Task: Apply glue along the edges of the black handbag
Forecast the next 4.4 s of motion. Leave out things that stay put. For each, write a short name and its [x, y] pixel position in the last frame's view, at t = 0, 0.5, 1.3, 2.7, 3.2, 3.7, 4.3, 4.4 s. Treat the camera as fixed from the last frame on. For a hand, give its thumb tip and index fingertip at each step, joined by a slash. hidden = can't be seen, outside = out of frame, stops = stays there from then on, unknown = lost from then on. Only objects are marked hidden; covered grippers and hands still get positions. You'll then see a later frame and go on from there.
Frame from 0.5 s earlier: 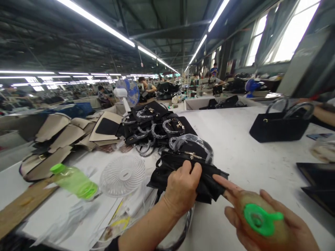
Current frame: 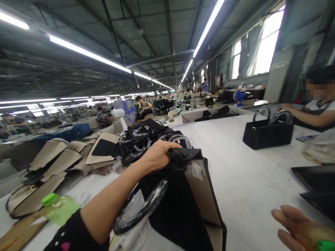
black handbag: [181, 199] [199, 247] outside outside outside outside stops
glue bottle with green nozzle: hidden hidden [285, 247] outside outside outside outside outside
left hand: [178, 155]/[185, 157] [213, 204]/[216, 204] [216, 207]/[217, 205] stops

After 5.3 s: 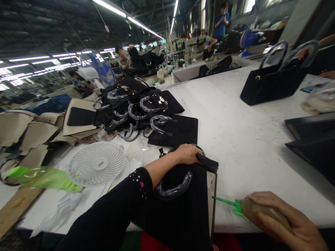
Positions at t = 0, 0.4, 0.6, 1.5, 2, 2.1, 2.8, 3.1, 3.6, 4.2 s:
black handbag: [181, 199] [181, 198] [179, 198] [178, 200] [179, 199] [177, 198] [182, 171] [180, 174] [184, 154] [179, 155]
glue bottle with green nozzle: [261, 213] [263, 239] [265, 229] outside outside outside [258, 208] [260, 207] [274, 209] [242, 181]
left hand: [203, 164]/[201, 161] [202, 164]/[201, 161] [202, 163]/[201, 161] [202, 163]/[201, 160] [202, 163]/[200, 160] [201, 160]/[199, 159] [191, 140]/[194, 140] [191, 143]/[193, 142] [192, 133]/[195, 130] [188, 134]/[189, 131]
right hand: [263, 220]/[257, 208] [266, 235]/[257, 218] [268, 237]/[259, 224] [269, 249]/[263, 236] outside/[262, 241] outside/[269, 239] [257, 207]/[254, 197] [261, 208]/[257, 198] [276, 208]/[271, 196] [240, 181]/[238, 173]

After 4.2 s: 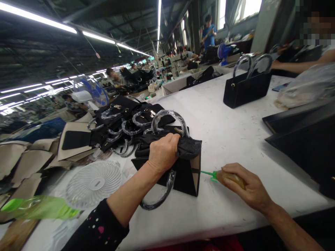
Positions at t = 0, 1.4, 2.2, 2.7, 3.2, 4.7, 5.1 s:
black handbag: [170, 164] [170, 170] [168, 171] stops
glue bottle with green nozzle: [229, 179] [226, 177] [225, 179] [228, 180] [226, 177] [224, 189] [226, 193]
left hand: [176, 143]/[177, 140] [176, 148]/[179, 147] [176, 150]/[178, 148] [176, 150]/[178, 148] [176, 149]/[178, 148] [176, 152]/[178, 150] [175, 155]/[177, 151]
right hand: [227, 180]/[225, 173] [223, 172]/[223, 171] [223, 176]/[221, 173] [225, 179]/[224, 174] [224, 176]/[224, 172] [223, 185]/[220, 180] [226, 190]/[223, 184]

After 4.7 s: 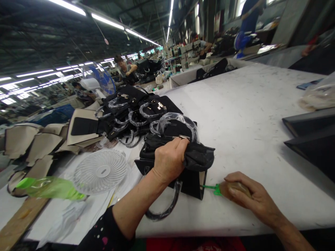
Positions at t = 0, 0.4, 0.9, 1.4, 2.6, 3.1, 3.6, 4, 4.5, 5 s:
black handbag: [175, 166] [175, 165] [174, 168] [171, 175] [170, 193] stops
glue bottle with green nozzle: [233, 190] [236, 195] [239, 194] [237, 202] [240, 201] [241, 194] [237, 194] [240, 195] [238, 204] [236, 201]
left hand: [186, 147]/[188, 145] [185, 150]/[187, 146] [184, 155]/[185, 152] [176, 167]/[182, 161] [174, 192]/[181, 188] [173, 195]/[179, 188] [170, 201]/[172, 195] [169, 202]/[174, 198] stops
right hand: [232, 186]/[230, 180] [236, 192]/[233, 186] [235, 191]/[232, 184] [236, 201]/[233, 193] [238, 194]/[234, 190] [238, 190]/[235, 186] [235, 189]/[232, 186] [237, 189]/[234, 187] [236, 199]/[231, 194] [237, 200]/[232, 194]

